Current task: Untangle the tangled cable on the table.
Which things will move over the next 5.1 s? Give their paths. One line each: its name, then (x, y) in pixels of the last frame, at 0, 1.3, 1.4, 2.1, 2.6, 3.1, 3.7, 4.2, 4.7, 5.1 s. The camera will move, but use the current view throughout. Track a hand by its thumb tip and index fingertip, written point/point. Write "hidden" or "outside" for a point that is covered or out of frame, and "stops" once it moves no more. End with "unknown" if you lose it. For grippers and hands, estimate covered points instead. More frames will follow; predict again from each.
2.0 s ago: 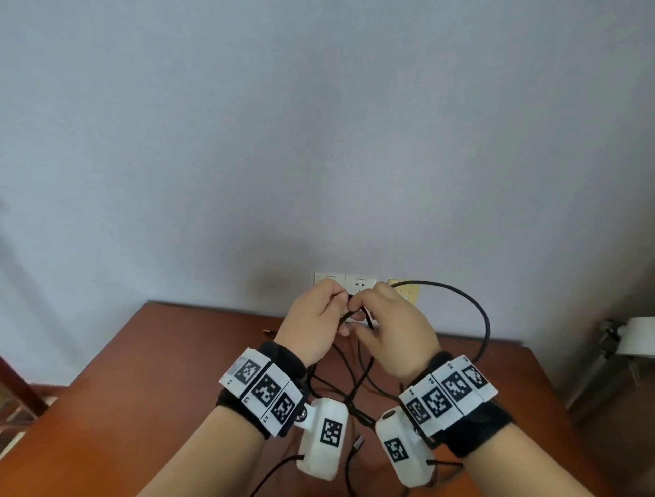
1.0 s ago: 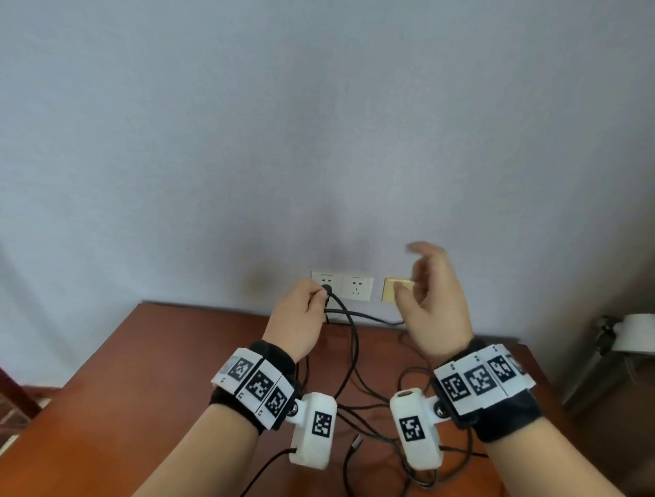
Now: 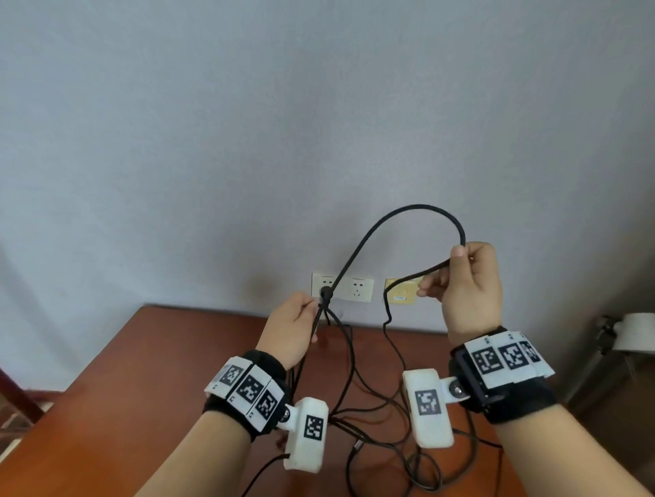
long black cable: (352, 371) (397, 357) (396, 357) (402, 352) (378, 379) (362, 381) (375, 370) (362, 373) (371, 370) (391, 374)
left hand: (310, 299)/(319, 313) (319, 286)/(328, 299) (311, 291)/(321, 305) (301, 307)/(306, 318) (359, 313)/(364, 322) (338, 270)/(344, 282) (331, 262)/(343, 274) (382, 284)/(387, 280) (378, 276)/(382, 274) (311, 237)/(317, 237)
right hand: (457, 248)/(451, 256) (407, 276)/(417, 301) (440, 266)/(437, 289) (465, 241)/(454, 251) (358, 239)/(353, 226) (368, 301)/(367, 314) (391, 275)/(383, 299) (389, 285)/(377, 282) (390, 271)/(383, 273) (394, 302)/(392, 318)

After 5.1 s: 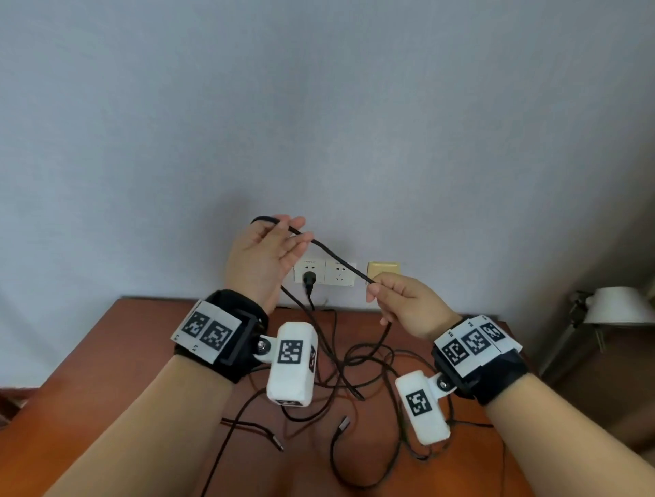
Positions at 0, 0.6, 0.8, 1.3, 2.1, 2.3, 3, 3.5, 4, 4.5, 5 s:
long black cable: (368, 357) (344, 369) (352, 377) (374, 365) (366, 293) (353, 303) (367, 347) (356, 356) (360, 332) (369, 266) (345, 381)
left hand: (284, 221)/(290, 220) (330, 255)/(329, 231) (370, 273)/(367, 277) (321, 274)/(320, 284) (279, 249)/(278, 265) (269, 239)/(272, 256) (343, 246)/(346, 262) (360, 288)/(363, 262) (345, 292)/(344, 302) (311, 251)/(322, 272) (345, 287)/(348, 302)
right hand: (371, 285)/(369, 301) (360, 271)/(347, 279) (352, 281)/(340, 292) (378, 297)/(383, 302) (412, 301)/(406, 306) (419, 330)/(413, 334) (366, 285)/(362, 272) (355, 295)/(340, 292) (362, 295)/(388, 316) (408, 305)/(420, 313) (351, 297)/(349, 295)

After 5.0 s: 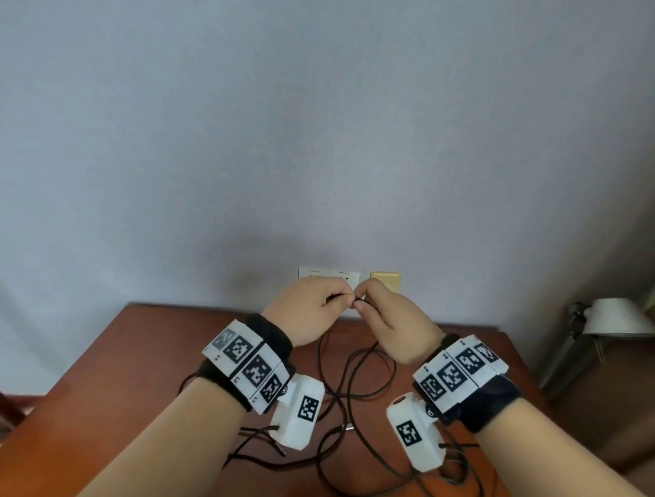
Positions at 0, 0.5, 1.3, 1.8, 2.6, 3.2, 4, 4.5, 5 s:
long black cable: (350, 381) (349, 293) (352, 288) (336, 407) (341, 413) (362, 290) (351, 301) (353, 284) (339, 394)
left hand: (350, 292)/(353, 306) (312, 277)/(315, 282) (332, 286)/(325, 289) (355, 303)/(362, 280) (368, 293)/(350, 281) (341, 285)/(323, 277) (364, 306)/(338, 311) (335, 283)/(336, 271) (362, 296)/(362, 268)
right hand: (356, 301)/(353, 300) (376, 297)/(366, 298) (382, 293)/(380, 301) (356, 286)/(352, 288) (370, 295)/(358, 297) (392, 297)/(382, 295) (358, 303)/(348, 305) (373, 286)/(364, 288) (355, 287)/(355, 297)

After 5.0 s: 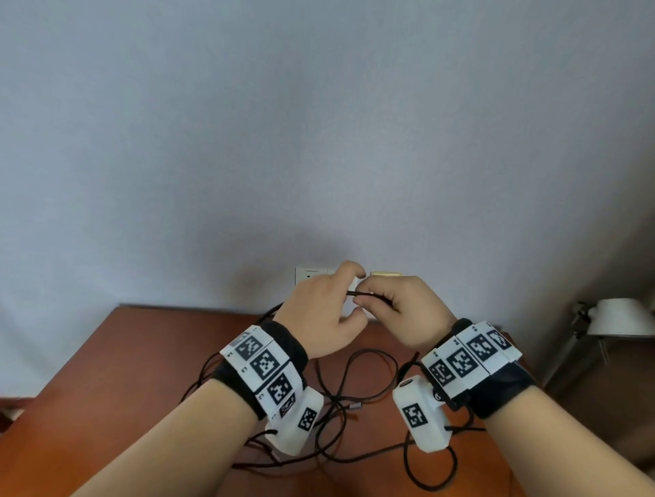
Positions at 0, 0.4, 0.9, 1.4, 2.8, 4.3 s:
long black cable: (340, 412) (356, 292) (345, 400) (361, 366) (355, 351) (351, 361)
left hand: (364, 305)/(364, 273) (335, 280)/(319, 271) (374, 290)/(366, 295) (332, 283)/(336, 291) (343, 294)/(344, 316) (365, 323)/(369, 314)
right hand: (357, 294)/(357, 305) (380, 298)/(376, 307) (370, 295)/(372, 310) (380, 302)/(391, 314) (365, 323)/(369, 330) (366, 330)/(380, 331)

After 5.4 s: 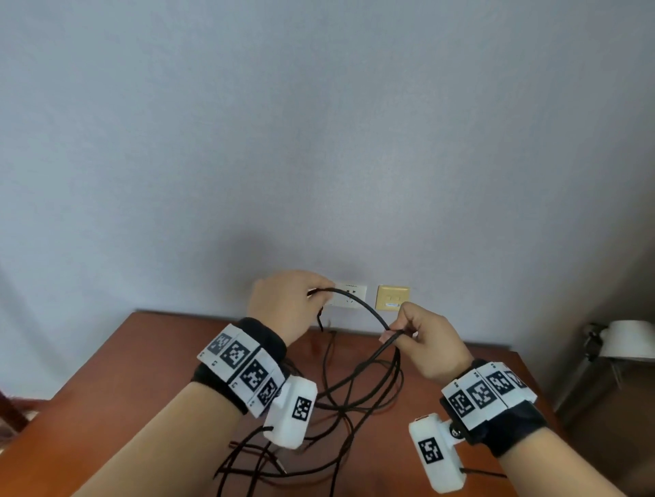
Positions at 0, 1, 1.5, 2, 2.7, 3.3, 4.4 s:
long black cable: (356, 373) (352, 384) (355, 381) (370, 393) (379, 391) (374, 390) (375, 405)
left hand: (332, 289)/(339, 288) (343, 313)/(355, 303) (366, 350)/(339, 334) (331, 313)/(338, 306) (299, 264)/(294, 294) (323, 295)/(313, 250) (318, 271)/(325, 278)
right hand: (382, 334)/(397, 337) (361, 331)/(373, 334) (354, 336)/(366, 338) (360, 337)/(374, 340) (379, 342)/(391, 343) (372, 343)/(385, 345) (369, 351)/(377, 351)

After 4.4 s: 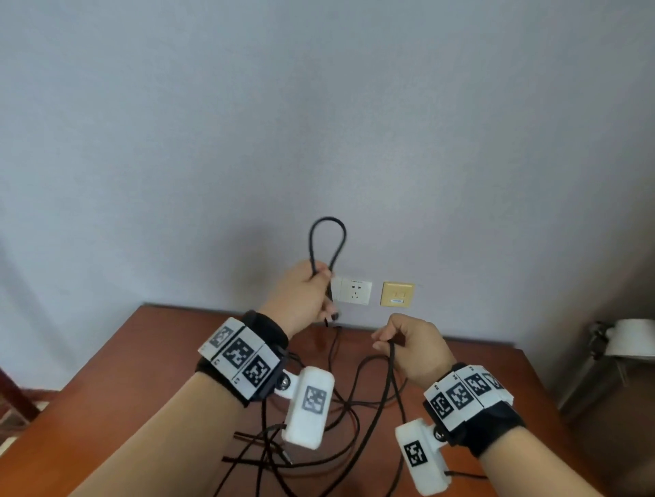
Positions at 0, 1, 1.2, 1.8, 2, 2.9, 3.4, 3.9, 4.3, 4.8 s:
long black cable: (383, 398) (351, 399) (339, 364) (339, 357) (341, 350) (352, 386) (340, 404) (347, 406) (352, 391) (350, 399)
left hand: (327, 266)/(334, 272) (322, 305)/(327, 294) (284, 302)/(294, 298) (303, 321)/(301, 328) (318, 349)/(322, 339) (411, 319)/(369, 265) (364, 324)/(361, 330) (313, 289)/(314, 308) (351, 335)/(353, 319) (338, 303)/(341, 305)
right hand: (376, 345)/(384, 346) (384, 314)/(395, 330) (400, 303)/(399, 318) (410, 301)/(392, 303) (407, 302)/(397, 306) (332, 335)/(343, 349) (363, 314)/(349, 293) (404, 299)/(405, 309) (390, 290)/(387, 305) (393, 323)/(387, 308)

